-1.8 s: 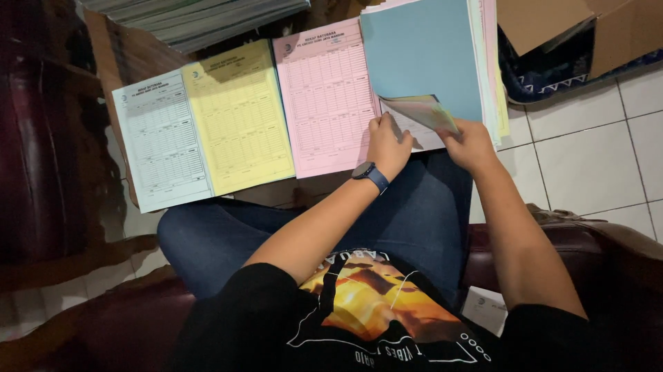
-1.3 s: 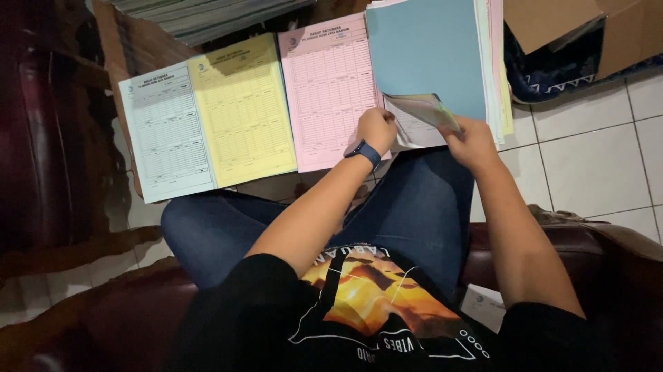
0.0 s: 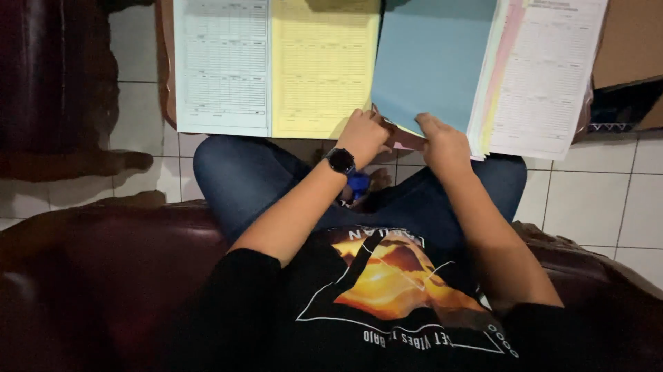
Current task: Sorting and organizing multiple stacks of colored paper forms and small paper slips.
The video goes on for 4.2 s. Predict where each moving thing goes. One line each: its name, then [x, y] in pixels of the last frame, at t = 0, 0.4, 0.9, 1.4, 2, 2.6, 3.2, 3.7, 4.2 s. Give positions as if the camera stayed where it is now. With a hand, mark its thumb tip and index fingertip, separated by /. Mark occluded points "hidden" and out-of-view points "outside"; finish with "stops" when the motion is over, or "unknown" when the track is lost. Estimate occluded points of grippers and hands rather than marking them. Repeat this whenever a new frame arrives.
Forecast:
blue-topped bundle of colored forms: [435, 70] [436, 69] [438, 68] [442, 58] [438, 64] [437, 65] [442, 75] [350, 39] [335, 50]
left hand: [388, 149]/[380, 140] [388, 148]/[382, 142] [384, 139]/[390, 138] [382, 124]/[375, 109] [385, 129]/[375, 111] [387, 133]/[380, 111] [387, 119]/[360, 88] [291, 129]/[297, 117] [286, 108]/[283, 116]
right hand: [431, 142]/[419, 118] [434, 142]/[418, 122] [437, 138]/[427, 116] [434, 132]/[437, 139] [432, 135]/[431, 132] [430, 133]/[429, 134] [414, 149]/[415, 117] [367, 108]/[349, 80] [340, 127]/[327, 101]

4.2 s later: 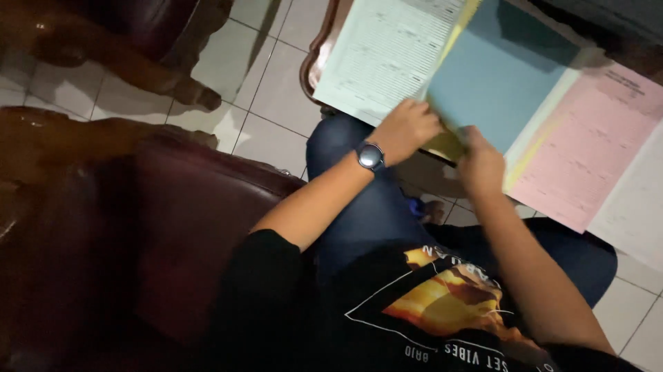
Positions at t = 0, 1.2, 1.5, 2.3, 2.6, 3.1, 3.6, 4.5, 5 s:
blue-topped bundle of colored forms: [504, 85] [542, 98] outside outside [609, 143] [598, 145] [599, 139] [575, 147] [566, 148]
left hand: [442, 127]/[434, 134] [516, 202]/[539, 195] [606, 248]/[601, 236] [518, 200]/[526, 182] [503, 201]/[500, 188] [505, 195]/[497, 192] [515, 181]/[511, 175] [487, 184]/[487, 173] [484, 180]/[486, 171]
right hand: [467, 158]/[468, 130] outside outside outside [562, 199]/[562, 184] [551, 213]/[551, 185] [554, 205]/[551, 186] [535, 215]/[539, 195] [531, 215]/[531, 193]

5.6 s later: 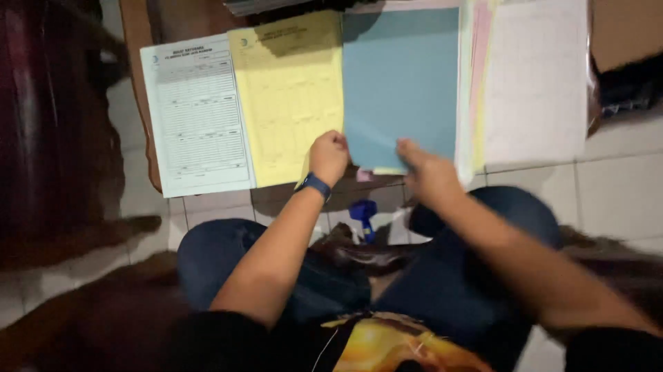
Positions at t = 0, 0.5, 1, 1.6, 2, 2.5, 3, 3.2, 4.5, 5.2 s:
blue-topped bundle of colored forms: [406, 88] [416, 69] [408, 83] [406, 88] [406, 86] [405, 84] [406, 91] [406, 90] [406, 98] [406, 100]
left hand: [342, 150]/[345, 146] [386, 148]/[380, 135] [380, 138]/[378, 128] [365, 156]/[362, 144] [367, 159]/[358, 141] [365, 160]/[360, 151] [364, 159]/[363, 152] [367, 163]/[359, 155] [368, 163]/[362, 159] [367, 164]/[357, 151]
right hand: [410, 178]/[398, 148] [425, 131]/[423, 134] [415, 137]/[406, 114] [413, 150]/[412, 138] [408, 158]/[400, 139] [409, 155]/[404, 151] [409, 159]/[402, 152] [409, 161]/[401, 149] [407, 162]/[399, 150] [403, 164]/[397, 150]

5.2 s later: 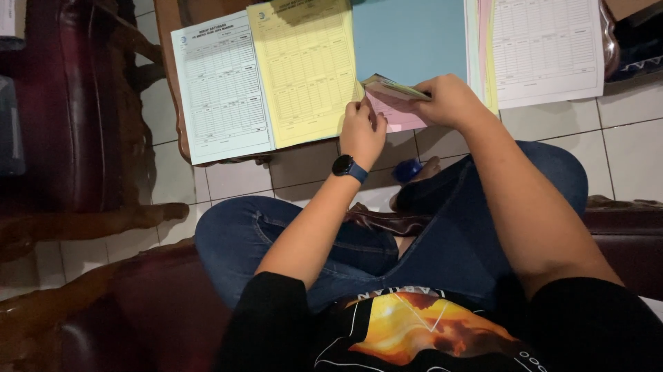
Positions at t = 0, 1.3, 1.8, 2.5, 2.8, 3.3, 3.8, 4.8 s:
left hand: [378, 116]/[368, 106] [363, 115]/[368, 112] [382, 133]/[385, 120] [382, 129]/[383, 128] [383, 134]/[383, 129] [383, 137]/[385, 125] [384, 131]/[386, 126] [382, 113]/[372, 105]

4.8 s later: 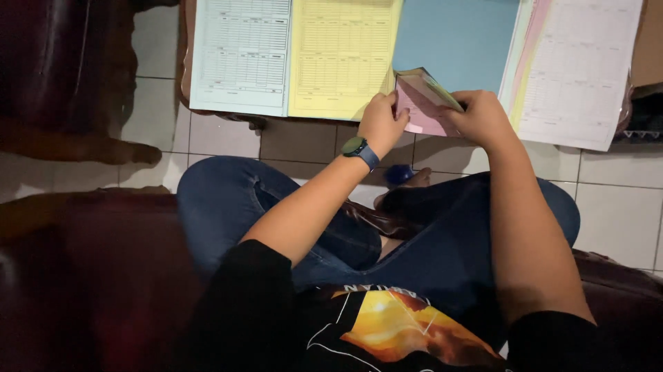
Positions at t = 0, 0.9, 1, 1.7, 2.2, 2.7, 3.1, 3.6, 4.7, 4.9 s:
blue-topped bundle of colored forms: [459, 46] [460, 47] [460, 49] [460, 55] [464, 50] [463, 45] [420, 13] [343, 33] [339, 45] [331, 39]
left hand: [405, 110]/[397, 99] [399, 108]/[398, 104] [394, 105]/[395, 103] [413, 116]/[406, 112] [398, 125]/[407, 119] [419, 86]/[420, 85] [313, 109]/[320, 80] [305, 112]/[308, 119] [318, 120]/[314, 115] [315, 99]/[312, 103]
right hand: [448, 115]/[441, 105] [450, 114]/[445, 102] [450, 115]/[445, 103] [446, 111]/[449, 107] [447, 113]/[449, 108] [449, 119]/[452, 96] [448, 78]/[435, 51] [376, 97]/[359, 78] [358, 120]/[345, 98] [344, 119]/[337, 89]

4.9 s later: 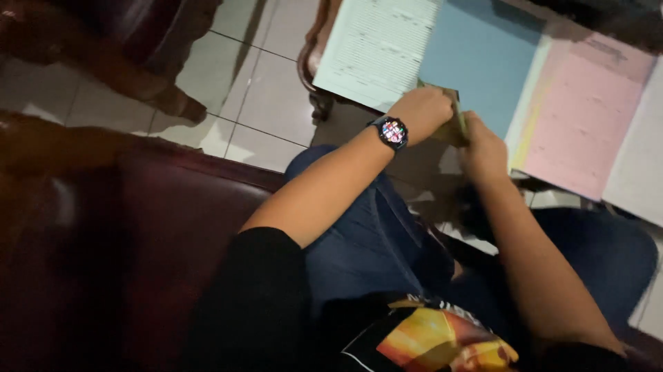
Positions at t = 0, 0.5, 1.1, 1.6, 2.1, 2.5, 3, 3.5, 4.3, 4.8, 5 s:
blue-topped bundle of colored forms: [482, 64] [402, 27] [388, 27] outside outside outside outside outside [659, 169] outside outside
left hand: [440, 115]/[437, 117] [341, 103]/[340, 76] [343, 57]/[340, 64] [619, 207]/[622, 200] [604, 197]/[602, 202] [608, 202]/[609, 212] [621, 199]/[619, 206] [608, 186]/[609, 198] [618, 194]/[606, 193] [651, 196]/outside [574, 167]/[573, 159]
right hand: [461, 141]/[466, 112] [405, 71]/[390, 52] [364, 86]/[362, 73] outside [657, 211]/[653, 187] outside [634, 224]/[642, 200] outside/[652, 198] [640, 212]/[638, 217] [627, 217]/[632, 205] outside

